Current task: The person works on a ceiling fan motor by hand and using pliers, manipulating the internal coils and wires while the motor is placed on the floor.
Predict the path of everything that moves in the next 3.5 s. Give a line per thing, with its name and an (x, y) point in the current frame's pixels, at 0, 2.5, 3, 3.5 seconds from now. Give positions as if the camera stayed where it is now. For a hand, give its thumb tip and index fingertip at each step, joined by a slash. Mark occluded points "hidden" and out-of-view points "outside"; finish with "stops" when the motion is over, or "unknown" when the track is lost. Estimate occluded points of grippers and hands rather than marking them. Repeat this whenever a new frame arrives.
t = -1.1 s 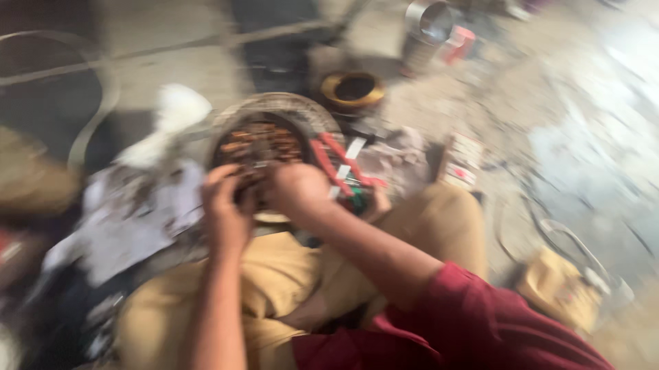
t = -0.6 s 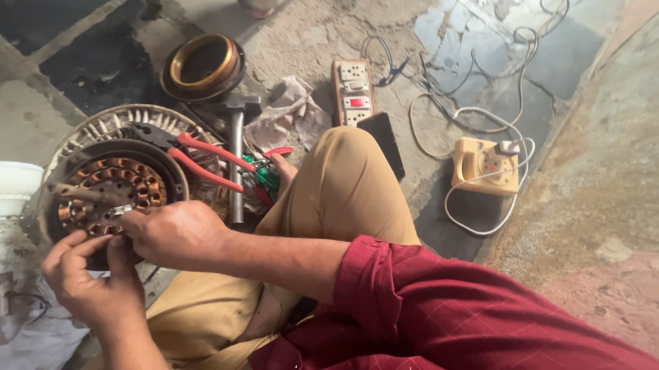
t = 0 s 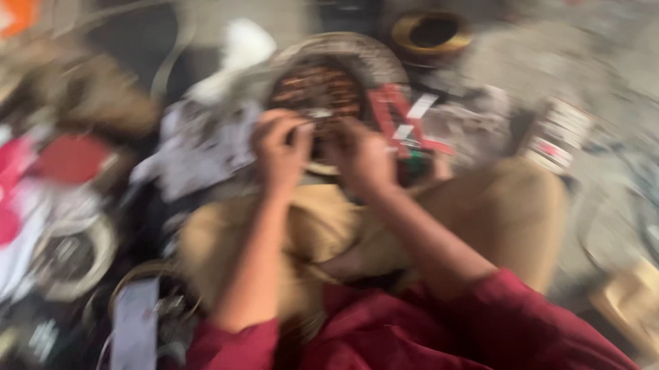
left hand: (306, 125)/(302, 126) outside outside outside

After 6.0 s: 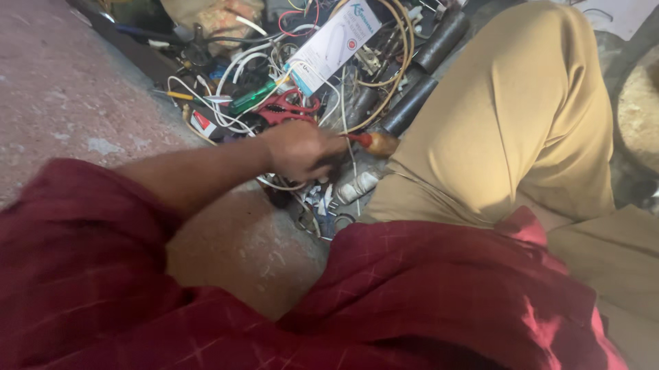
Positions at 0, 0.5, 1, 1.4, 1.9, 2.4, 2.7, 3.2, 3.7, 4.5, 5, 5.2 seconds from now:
small dark piece of sandpaper: hidden hidden hidden (557, 118) outside outside outside outside hidden hidden outside outside
wooden-handled tool with red collar: (375, 143) (358, 152) (358, 152) hidden hidden hidden hidden hidden hidden hidden hidden hidden
left hand: (323, 172)/(332, 160) (289, 217)/(288, 212) (296, 219)/(307, 207) (548, 113)/(541, 109) (509, 77)/(519, 60) (375, 191)/(400, 172) (376, 192)/(396, 175) (394, 173)/(402, 156) outside outside outside outside

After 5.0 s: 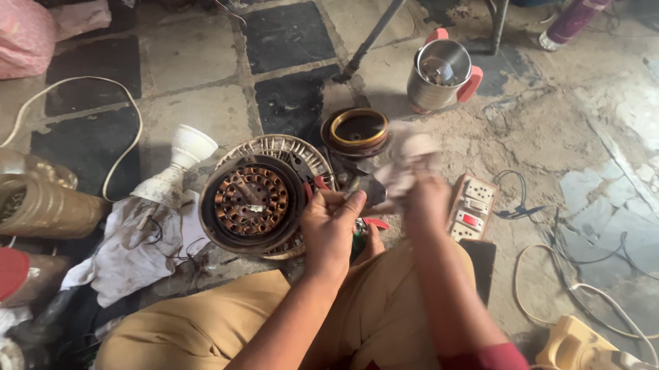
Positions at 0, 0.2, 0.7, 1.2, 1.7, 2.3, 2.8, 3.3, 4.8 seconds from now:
small pinkish rag: (408, 164) (371, 198) (363, 208) (352, 220) stops
small dark piece of sandpaper: (371, 191) (376, 171) (369, 189) (361, 206) (323, 225) (294, 214) (292, 210) (323, 212) (287, 205)
left hand: (359, 194)/(353, 198) (362, 176)/(357, 176) (377, 171)/(375, 172) (266, 273)/(258, 259) (263, 222)/(261, 216) (266, 223)/(264, 217) stops
right hand: (405, 163)/(395, 166) (395, 178)/(380, 182) (397, 182)/(395, 175) (358, 211)/(361, 201) (322, 215)/(327, 208) (286, 220)/(288, 207) (283, 215)/(288, 209) (324, 202)/(325, 199) (289, 216)/(284, 195)

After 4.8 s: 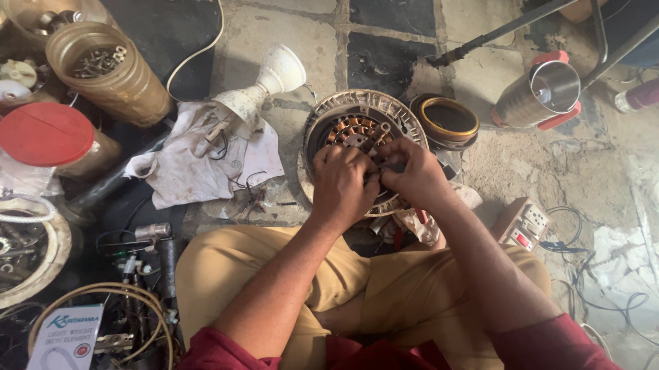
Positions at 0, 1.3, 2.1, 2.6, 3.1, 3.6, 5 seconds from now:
small dark piece of sandpaper: (389, 164) (397, 174) (435, 182) (412, 210) (391, 187) (393, 190) (407, 228)
left hand: (373, 179)/(369, 173) (371, 179)/(367, 173) (367, 172)/(369, 161) (375, 185)/(375, 179) (374, 186)/(373, 176) (375, 184)/(373, 176) (314, 159)/(322, 137)
right hand: (390, 176)/(387, 153) (389, 174)/(386, 166) (437, 169)/(438, 160) (416, 199)/(417, 194) (389, 187)/(390, 175) (395, 187)/(398, 175) (411, 228)/(413, 217)

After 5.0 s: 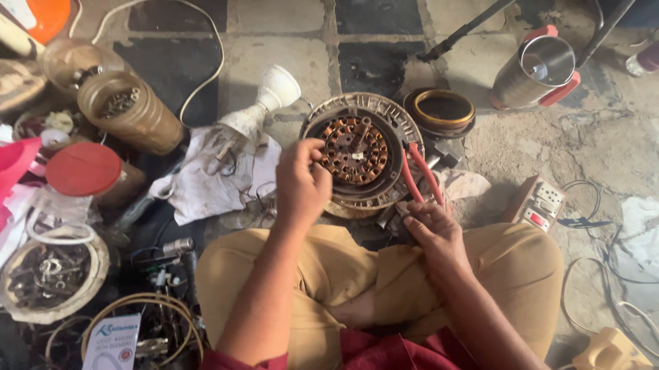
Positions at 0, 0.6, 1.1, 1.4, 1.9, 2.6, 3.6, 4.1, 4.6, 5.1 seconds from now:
small dark piece of sandpaper: (408, 221) (408, 227) (365, 169) (365, 166) (360, 174) (370, 163) (366, 165) (372, 158) (402, 179) (408, 233)
left hand: (310, 166)/(314, 146) (357, 180)/(346, 167) (352, 179)/(349, 170) (353, 179)/(349, 172) (350, 174)/(346, 168) (357, 175)/(350, 164) (355, 172)/(347, 164) (354, 173)/(344, 170) (351, 173)/(343, 165) (341, 164)/(343, 157)
right hand: (411, 220)/(412, 210) (410, 217)/(403, 204) (359, 177)/(360, 159) (357, 169)/(362, 161) (357, 181)/(354, 167) (364, 165)/(365, 158) (360, 169)/(364, 158) (374, 151)/(376, 153) (403, 163)/(394, 166) (411, 232)/(398, 218)

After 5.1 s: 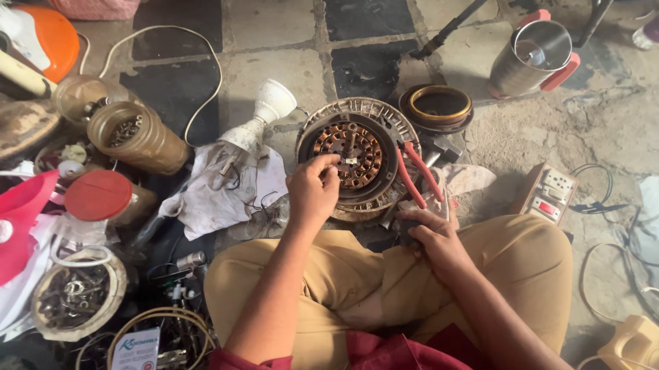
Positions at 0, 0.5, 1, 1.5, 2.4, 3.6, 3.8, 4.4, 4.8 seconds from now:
red-handled pliers: (408, 159) (408, 159) (408, 159) (408, 159) (405, 157) (369, 226) (364, 220) (388, 227) (391, 218)
left hand: (334, 167)/(337, 160) (350, 163)/(347, 159) (358, 168)/(353, 164) (354, 166)/(350, 163) (343, 168)/(342, 157) (348, 174)/(348, 170) (348, 175)/(347, 170) (347, 170)/(345, 165) (355, 176)/(348, 158)
right hand: (411, 229)/(398, 216) (407, 228)/(395, 216) (409, 230)/(397, 217) (408, 230)/(394, 217) (408, 192)/(417, 173) (389, 270)/(357, 245) (384, 263)/(354, 238) (410, 274)/(380, 246) (408, 268)/(381, 238)

